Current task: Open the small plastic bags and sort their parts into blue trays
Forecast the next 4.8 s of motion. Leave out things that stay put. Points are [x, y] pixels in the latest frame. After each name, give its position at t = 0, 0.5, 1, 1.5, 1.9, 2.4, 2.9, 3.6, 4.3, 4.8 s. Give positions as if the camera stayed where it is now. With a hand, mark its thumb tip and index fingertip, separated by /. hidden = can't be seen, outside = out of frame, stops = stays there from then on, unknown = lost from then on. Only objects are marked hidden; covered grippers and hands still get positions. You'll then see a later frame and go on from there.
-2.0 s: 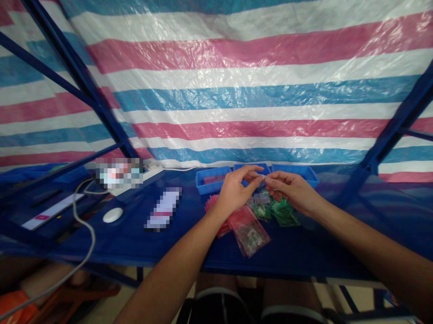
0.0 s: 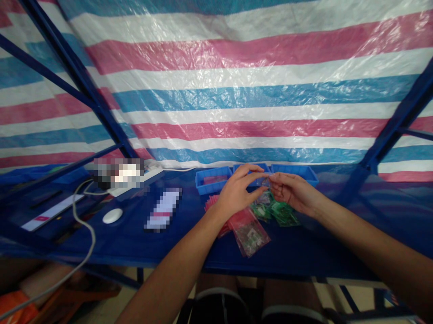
small clear plastic bag: [266, 180] [263, 175] [273, 167] [282, 156] [276, 157] [270, 156] [260, 179] [260, 179] [263, 179] [265, 179]
small clear plastic bag: hidden hidden hidden [258, 196] [255, 185] [244, 168] [257, 179] [258, 179] [261, 179] [263, 179]
left hand: [267, 190]/[271, 176] [261, 180]/[263, 178] [264, 191]/[262, 186] [265, 205]/[264, 198] [255, 189]/[262, 180] [248, 175]/[244, 159] [259, 183]/[260, 174] [261, 183]/[261, 173] [265, 184]/[262, 168] [266, 188]/[267, 174]
right hand: [272, 177]/[275, 183] [270, 177]/[265, 175] [278, 167]/[276, 167] [286, 158]/[286, 154] [284, 159]/[278, 157] [277, 161]/[271, 158] [264, 182]/[261, 175] [264, 185]/[265, 181] [264, 189]/[257, 180] [269, 178]/[266, 171]

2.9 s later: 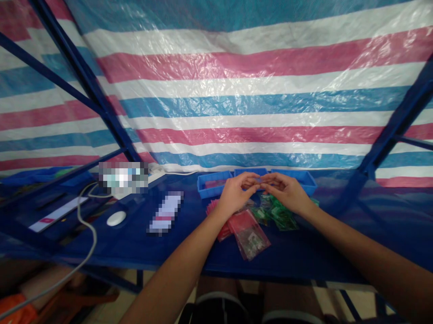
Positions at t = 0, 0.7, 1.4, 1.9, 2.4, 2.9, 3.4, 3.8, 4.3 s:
small clear plastic bag: [260, 183] [261, 183] [263, 183] [265, 183] [262, 182] [276, 168] hidden hidden hidden
small clear plastic bag: [258, 183] [259, 183] [261, 183] [263, 183] [261, 182] [274, 168] hidden hidden hidden
left hand: [260, 187]/[260, 178] [261, 187]/[262, 177] [265, 188]/[262, 173] [266, 192]/[268, 178] [261, 185]/[262, 183] [269, 209]/[267, 198] [257, 203]/[263, 199] [257, 198]/[262, 197] [260, 197]/[263, 195]
right hand: [264, 186]/[261, 180] [264, 189]/[266, 185] [264, 193]/[257, 184] [269, 182]/[266, 176] [275, 176]/[264, 181] [281, 172]/[278, 169] [267, 182]/[262, 175] [266, 206]/[259, 198] [278, 200]/[275, 196]

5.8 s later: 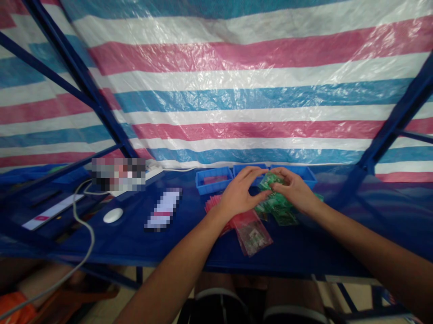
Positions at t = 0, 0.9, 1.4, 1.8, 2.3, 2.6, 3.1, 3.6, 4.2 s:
small green plastic bag: [270, 182] [266, 178] [265, 177] [287, 161] [280, 175] hidden hidden hidden hidden
small green plastic bag: hidden hidden hidden [264, 196] [257, 191] [253, 181] [262, 181] [268, 186] [266, 181]
left hand: [270, 192]/[271, 173] [270, 194]/[268, 166] [264, 181]/[262, 175] [272, 208]/[271, 190] [260, 196]/[267, 186] [260, 183]/[263, 168] [262, 186]/[262, 170] [269, 195]/[274, 179] [273, 198]/[273, 172]
right hand: [269, 184]/[269, 176] [270, 178]/[278, 185] [272, 175]/[267, 173] [290, 164]/[285, 159] [282, 172]/[280, 167] [271, 182]/[267, 175] [269, 182]/[267, 180] [271, 180]/[272, 176] [271, 177]/[276, 186]

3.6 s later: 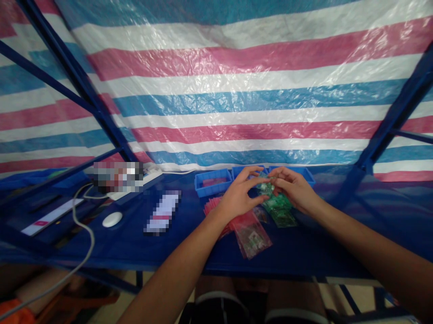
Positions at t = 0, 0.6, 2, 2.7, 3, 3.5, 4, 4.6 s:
small green plastic bag: [267, 188] [264, 183] [267, 167] [279, 176] hidden hidden hidden hidden
small clear plastic bag: hidden hidden hidden [257, 201] [255, 194] [259, 188] [265, 182] [265, 186]
left hand: [268, 197]/[273, 181] [272, 200]/[271, 174] [266, 200]/[262, 192] [263, 208]/[267, 196] [255, 198]/[265, 192] [262, 183]/[263, 178] [262, 187]/[267, 182] [270, 198]/[271, 177]
right hand: [270, 181]/[270, 177] [270, 178]/[275, 187] [273, 167]/[271, 167] [282, 172]/[282, 170] [274, 178]/[273, 179] [264, 191]/[262, 185] [269, 181]/[266, 175] [268, 180]/[273, 187]

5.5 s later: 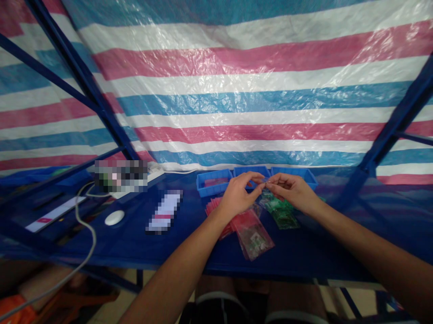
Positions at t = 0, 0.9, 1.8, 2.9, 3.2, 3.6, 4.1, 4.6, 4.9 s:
small clear plastic bag: [265, 185] [267, 189] [268, 183] [268, 188] [267, 185] [264, 182] [254, 178] [254, 178] hidden
left hand: [264, 186]/[265, 179] [261, 195]/[270, 187] [265, 189]/[273, 183] [273, 198]/[275, 181] [267, 188]/[268, 184] [265, 183]/[262, 172] [270, 212]/[269, 196] [261, 206]/[264, 199] [257, 196]/[262, 189]
right hand: [268, 185]/[268, 187] [267, 198]/[275, 197] [271, 183]/[279, 190] [272, 182]/[276, 189] [270, 181]/[273, 188] [267, 187]/[266, 186] [264, 177]/[259, 170] [272, 184]/[267, 179] [270, 185]/[264, 180]

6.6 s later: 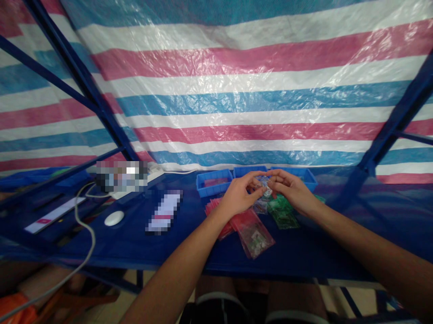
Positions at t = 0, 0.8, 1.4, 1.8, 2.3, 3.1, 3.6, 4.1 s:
small clear plastic bag: [266, 187] [266, 185] [268, 183] [268, 179] [266, 186] [264, 183] [263, 170] [261, 174]
left hand: [268, 191]/[268, 176] [266, 187]/[266, 185] [267, 190]/[274, 179] [267, 186]/[269, 183] [272, 193]/[272, 181] [264, 185]/[265, 185] [272, 210]/[269, 195] [256, 196]/[265, 190]
right hand: [269, 184]/[266, 178] [270, 182]/[270, 185] [271, 179]/[276, 188] [274, 175]/[269, 179] [271, 180]/[271, 185] [269, 182]/[266, 185] [268, 174]/[264, 171] [270, 179]/[268, 174]

